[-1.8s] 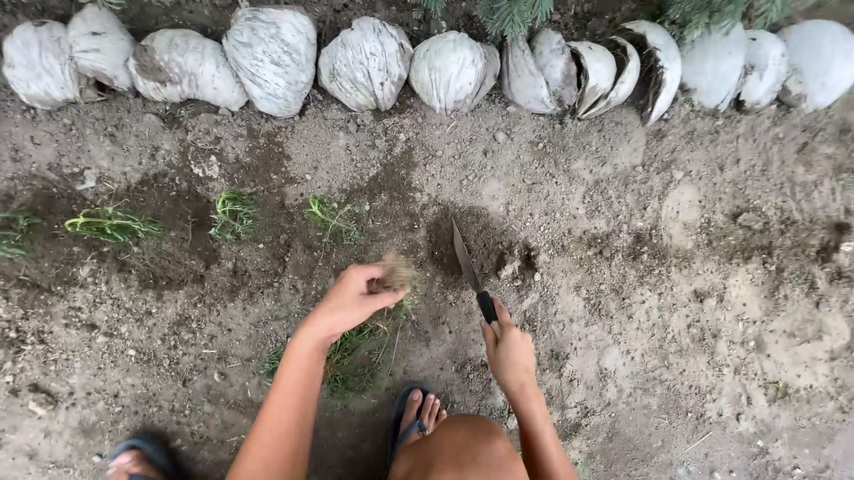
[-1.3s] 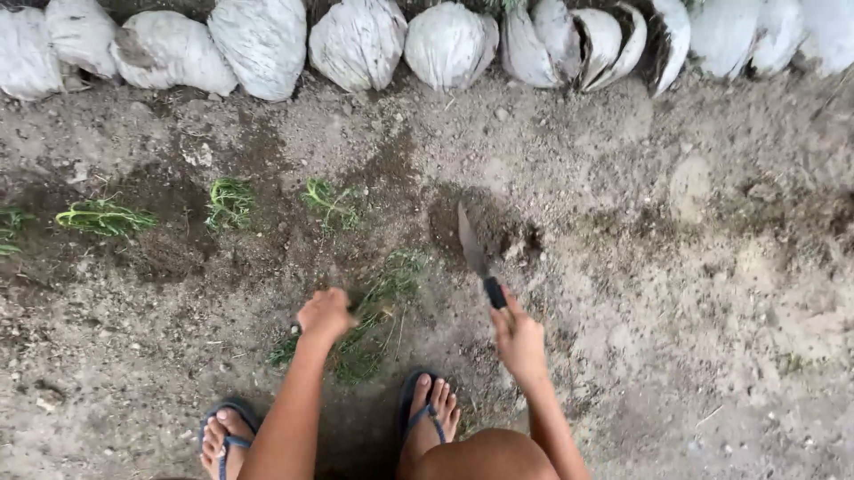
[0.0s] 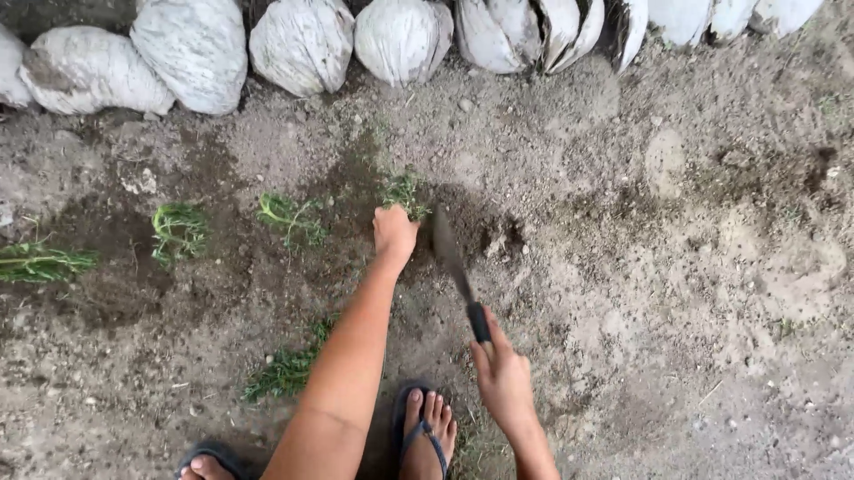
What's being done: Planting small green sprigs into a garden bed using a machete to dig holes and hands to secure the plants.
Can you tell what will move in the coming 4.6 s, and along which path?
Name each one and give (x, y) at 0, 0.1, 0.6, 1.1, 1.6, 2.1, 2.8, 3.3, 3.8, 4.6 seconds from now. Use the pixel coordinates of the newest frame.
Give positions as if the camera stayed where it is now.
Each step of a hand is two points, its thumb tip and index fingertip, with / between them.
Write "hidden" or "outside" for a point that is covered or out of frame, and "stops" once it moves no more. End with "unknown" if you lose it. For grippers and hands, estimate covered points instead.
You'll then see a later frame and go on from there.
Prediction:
machete with wooden handle: (471, 297) (499, 300) (491, 265) (477, 291) (481, 296) (502, 308) (535, 333) (567, 313) (542, 284) (574, 265)
bunch of green sprigs: (291, 367) (291, 367) (291, 367) (291, 367) (291, 367) (291, 367) (345, 333) (451, 328) (464, 328) (480, 307)
small green sprig: (402, 193) (411, 193) (428, 205) (425, 208) (439, 213) stops
left hand: (419, 224)/(405, 223) (402, 211)/(402, 213) (412, 239)/(419, 239) (413, 251)/(406, 209) (420, 229)/(418, 222) (365, 271)/(366, 251) (359, 293)/(352, 304) (452, 286)/(471, 284) (442, 295)/(455, 282) (499, 295)/(504, 292)
right hand: (475, 349)/(486, 316) (502, 362)/(519, 319) (493, 312)/(510, 277) (479, 344)/(496, 305) (478, 348)/(495, 312) (505, 367)/(523, 327) (535, 396)/(557, 357) (563, 365)/(587, 334) (543, 329)/(549, 297) (585, 305)/(591, 273)

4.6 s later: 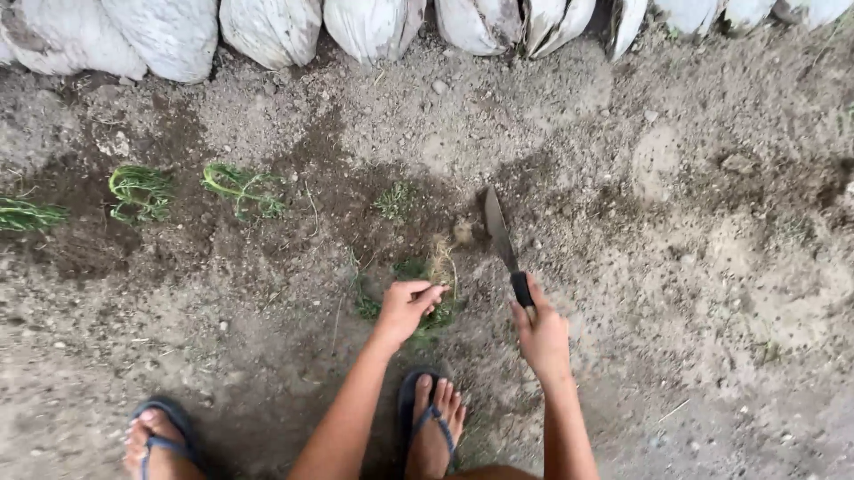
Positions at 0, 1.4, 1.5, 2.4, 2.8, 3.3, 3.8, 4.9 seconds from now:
machete with wooden handle: (514, 267) (569, 256) (548, 250) stops
bunch of green sprigs: (416, 300) (438, 301) stops
long-stemmed green sprig: hidden (461, 218) (452, 223) (606, 218) (478, 219) (479, 177) (488, 207) (472, 241)
left hand: (439, 290)/(446, 287) (424, 262)/(432, 257) (422, 264)/(430, 257) (489, 255)/(472, 259) (486, 237)/(486, 241) (477, 211)/(472, 201) (472, 223)/(468, 225) (460, 236)/(466, 224)
right hand: (516, 309)/(530, 277) (553, 297)/(576, 268) (503, 258)/(504, 263) (559, 266)/(563, 260) (492, 253)/(495, 260) (465, 249)/(460, 230) (500, 236)/(496, 214) (479, 239)/(470, 224)

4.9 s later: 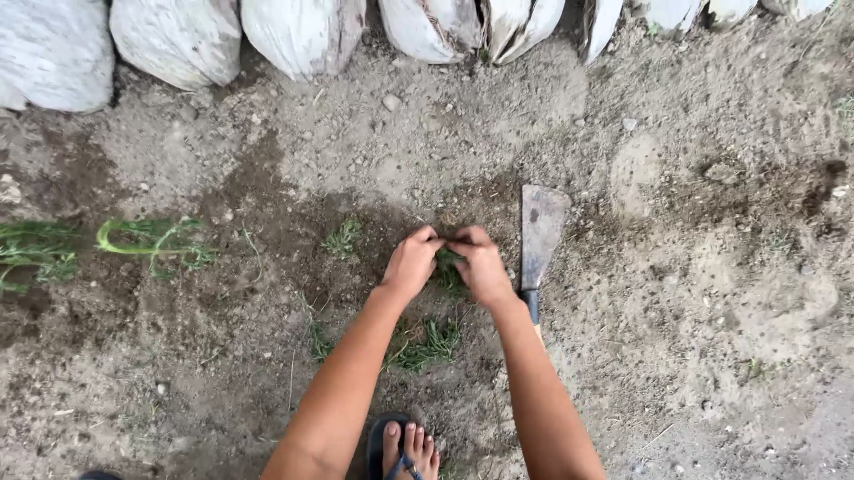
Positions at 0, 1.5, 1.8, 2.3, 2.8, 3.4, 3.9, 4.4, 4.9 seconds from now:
long-stemmed green sprig: (448, 264) (447, 216) (449, 201) (449, 199) (461, 215) (453, 195) (465, 203) (473, 223) (465, 227)
left hand: (436, 257)/(442, 243) (438, 227)/(437, 215) (443, 215)/(439, 201) (457, 208)/(452, 199) (438, 243)/(440, 240) (447, 238)/(443, 236) (455, 240)/(449, 240) (445, 247)/(445, 244) (436, 258)/(429, 237)
right hand: (455, 262)/(444, 246) (466, 261)/(451, 240) (457, 286)/(444, 257) (442, 245)/(441, 244) (464, 267)/(461, 266) (429, 280)/(436, 255) (480, 236)/(471, 219) (462, 249)/(466, 243) (463, 269)/(457, 244)

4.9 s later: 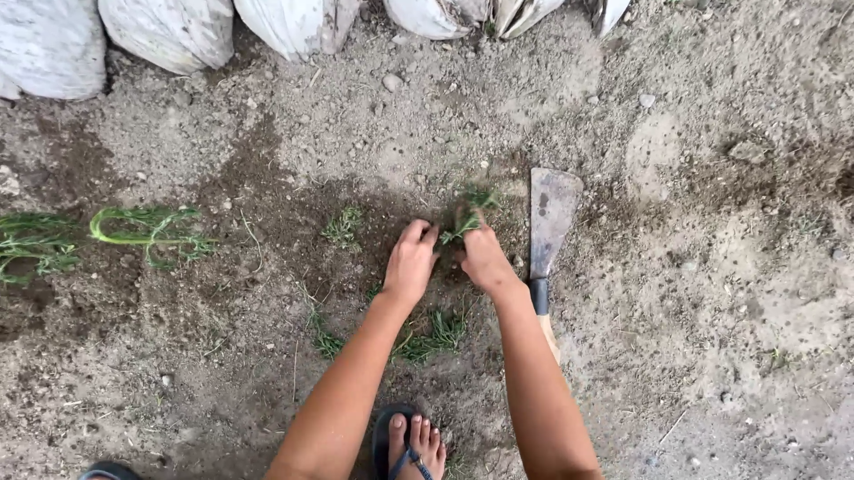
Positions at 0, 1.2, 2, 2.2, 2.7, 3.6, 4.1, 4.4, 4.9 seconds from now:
machete with wooden handle: (540, 268) (620, 360) (625, 276) (605, 285) (617, 281) (664, 254) stops
bunch of green sprigs: (427, 333) (460, 337) (524, 301) (534, 301) (538, 286) (543, 307) stops
leafy green sprig with roots: hidden hidden hidden hidden hidden hidden (628, 266) (614, 211) (631, 173)
left hand: (439, 248)/(431, 226) (426, 333)/(441, 335) (504, 313)/(503, 300) (494, 313)/(517, 292) (520, 293)/(524, 276) (530, 288)/(525, 286) (597, 299)/(604, 291) (597, 268)/(598, 236) (612, 219)/(614, 203)
right hand: (467, 259)/(461, 233) (618, 430)/(636, 379) (635, 322)/(643, 280) (637, 342)/(634, 296) (646, 326)/(644, 286) (560, 283)/(554, 276) (571, 277)/(574, 280) (525, 323)/(531, 325) (566, 290)/(554, 287)

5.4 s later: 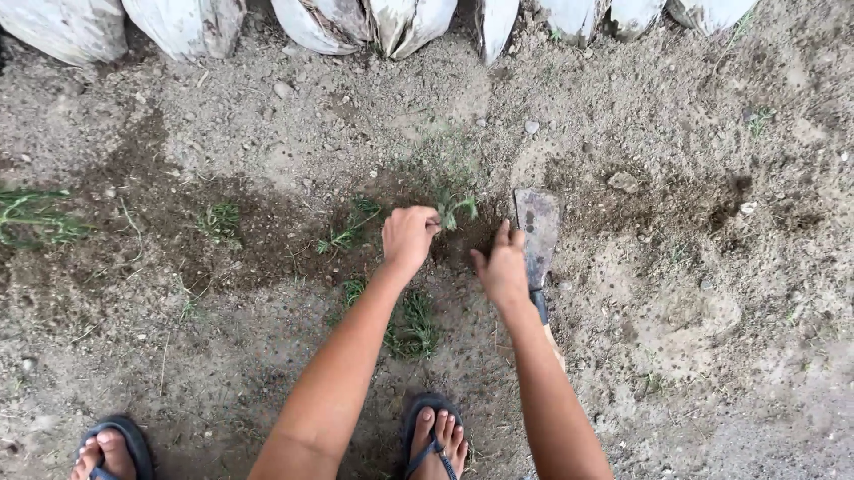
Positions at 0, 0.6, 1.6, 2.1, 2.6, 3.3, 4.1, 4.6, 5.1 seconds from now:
machete with wooden handle: (536, 279) (536, 279) (533, 272) (553, 287) (566, 302) (584, 311) (580, 341) stops
leafy green sprig with roots: (454, 204) (440, 244) (448, 246) (448, 237) (435, 223) (435, 246) stops
bushy green sprig: hidden hidden hidden hidden hidden hidden (370, 351) (547, 253) (532, 182)
left hand: (439, 229)/(441, 225) (416, 239)/(428, 235) (395, 266)/(403, 246) (442, 234)/(443, 231) (432, 205)/(429, 216) (364, 329)/(366, 337) (317, 344)/(323, 338) (516, 287)/(505, 286) (537, 212)/(525, 213)
right hand: (471, 256)/(502, 228) (461, 263)/(443, 234) (518, 275)/(534, 256) (538, 331)/(563, 296) (568, 324)/(556, 325) (585, 337)/(575, 332) (380, 390)/(395, 383) (514, 281)/(517, 292) (517, 248)/(519, 236)

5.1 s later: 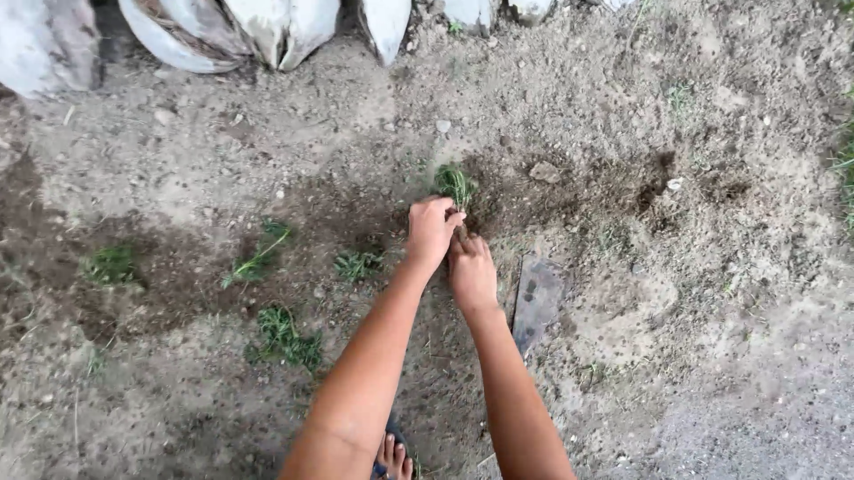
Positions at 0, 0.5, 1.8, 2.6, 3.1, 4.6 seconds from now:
machete with wooden handle: (524, 340) (524, 340) (524, 340) (524, 340) (524, 340) (617, 283)
bushy green sprig: (454, 185) (476, 225) (479, 218) stops
thin green sprig: hidden hidden hidden (353, 322) (344, 307) (539, 166)
left hand: (464, 216)/(452, 218) (462, 241)/(459, 243) (289, 324)/(286, 338) (281, 315)/(286, 313) (338, 341)/(345, 340) (556, 190)/(537, 197)
right hand: (452, 253)/(453, 240) (499, 249)/(488, 200) (413, 319)/(419, 327) (393, 366)/(390, 355) (331, 360)/(329, 359) (647, 318)/(652, 281)

